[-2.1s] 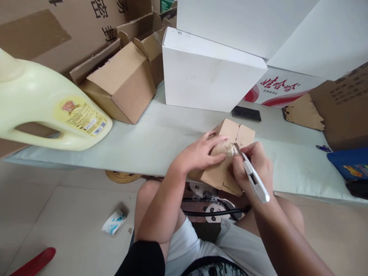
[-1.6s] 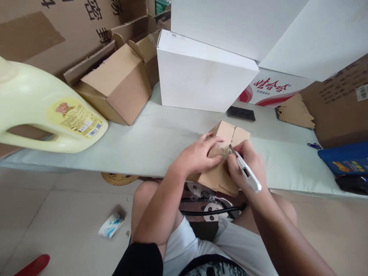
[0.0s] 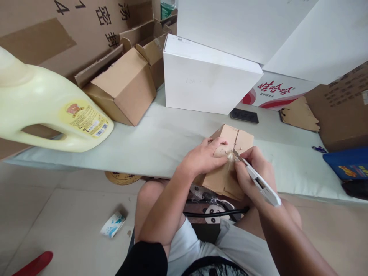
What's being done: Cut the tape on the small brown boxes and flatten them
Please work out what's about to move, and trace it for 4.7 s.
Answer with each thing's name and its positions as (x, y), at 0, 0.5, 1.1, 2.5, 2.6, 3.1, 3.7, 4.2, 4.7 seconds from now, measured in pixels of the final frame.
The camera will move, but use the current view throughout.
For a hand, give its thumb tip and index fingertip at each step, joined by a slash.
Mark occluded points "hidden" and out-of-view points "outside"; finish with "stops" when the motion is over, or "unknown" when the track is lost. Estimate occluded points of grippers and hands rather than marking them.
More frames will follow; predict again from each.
left hand: (229, 159)/(227, 146) (232, 157)/(229, 144) (235, 158)/(232, 144) stops

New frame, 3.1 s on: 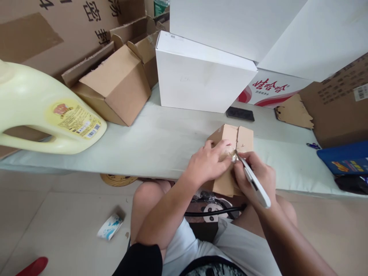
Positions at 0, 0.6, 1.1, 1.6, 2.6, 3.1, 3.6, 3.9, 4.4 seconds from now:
white utility knife: (254, 180) (257, 182) (259, 182) (259, 182) (261, 180) (263, 180) (265, 182) (272, 184) (276, 184)
right hand: (237, 162)/(237, 160) (240, 163)/(239, 162) (239, 164)/(239, 162) (240, 163)/(240, 162) (240, 159)/(240, 160) (240, 161)/(241, 161) (241, 163)/(240, 163) (243, 165)/(242, 164) (242, 166)/(243, 168)

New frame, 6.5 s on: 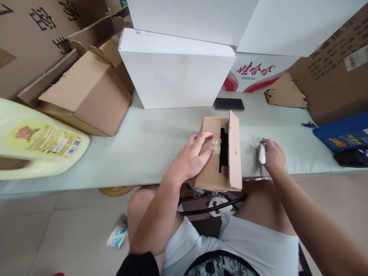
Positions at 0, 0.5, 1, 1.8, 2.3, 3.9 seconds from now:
small brown cardboard box: (219, 153) (219, 153) (219, 153) (219, 153) (220, 153) (203, 131)
left hand: (211, 148)/(213, 137) (211, 147)/(214, 137) (211, 147)/(213, 138) (211, 147)/(213, 138) (213, 148)/(214, 138) (204, 173)/(197, 154)
right hand: (259, 146)/(259, 144) (235, 159)/(233, 159) (254, 133)/(253, 131) (244, 138)/(243, 136) (254, 156)/(251, 142) (252, 157)/(246, 146)

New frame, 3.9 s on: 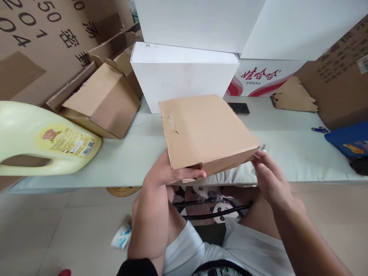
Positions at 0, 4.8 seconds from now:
small brown cardboard box: (207, 134) (300, 94)
left hand: (207, 175)/(200, 157) (201, 138)/(203, 143)
right hand: (257, 161)/(251, 150) (275, 134)/(273, 132)

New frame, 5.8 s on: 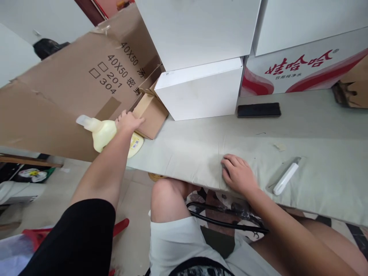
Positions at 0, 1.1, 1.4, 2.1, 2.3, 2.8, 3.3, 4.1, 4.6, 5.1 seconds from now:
white utility knife: (286, 177) (286, 177) (286, 177) (286, 177) (286, 177) (286, 177) (281, 181) (306, 162) (332, 159) outside
small brown cardboard box: (149, 115) (229, 160) (235, 157) (236, 155) (235, 154) (234, 153) (234, 152) (230, 150) (234, 153) (249, 160)
left hand: (147, 120)/(134, 112) (212, 180)/(197, 177) (191, 149)/(191, 144) (204, 150)/(198, 137) (202, 149)/(199, 142) (205, 148)/(206, 144) (206, 150)/(206, 143) (215, 173)/(209, 140) (208, 164)/(231, 176) (234, 182)/(237, 188)
right hand: (225, 167)/(221, 163) (262, 146)/(256, 140) (273, 154)/(270, 137) (290, 158)/(262, 135) (262, 164)/(255, 145) (286, 136)/(282, 137) (281, 166)/(282, 164) (302, 142)/(302, 139) (320, 143)/(317, 123) (304, 144)/(299, 142)

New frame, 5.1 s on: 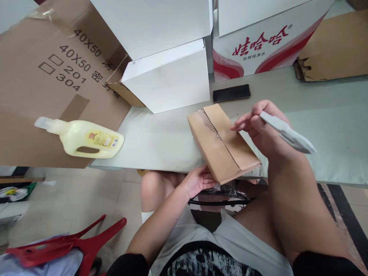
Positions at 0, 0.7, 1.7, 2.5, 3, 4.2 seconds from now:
white utility knife: (285, 131) (287, 140) (276, 127) (259, 142) (247, 150) (247, 155)
small brown cardboard box: (223, 143) (224, 141) (219, 146) stops
left hand: (211, 165)/(215, 170) (226, 168)/(236, 152) (210, 176)/(220, 161) stops
right hand: (249, 117)/(252, 118) (241, 123)/(247, 130) (226, 132)/(235, 138) (227, 141)/(226, 138) (224, 145)/(222, 142) (224, 149)/(225, 145)

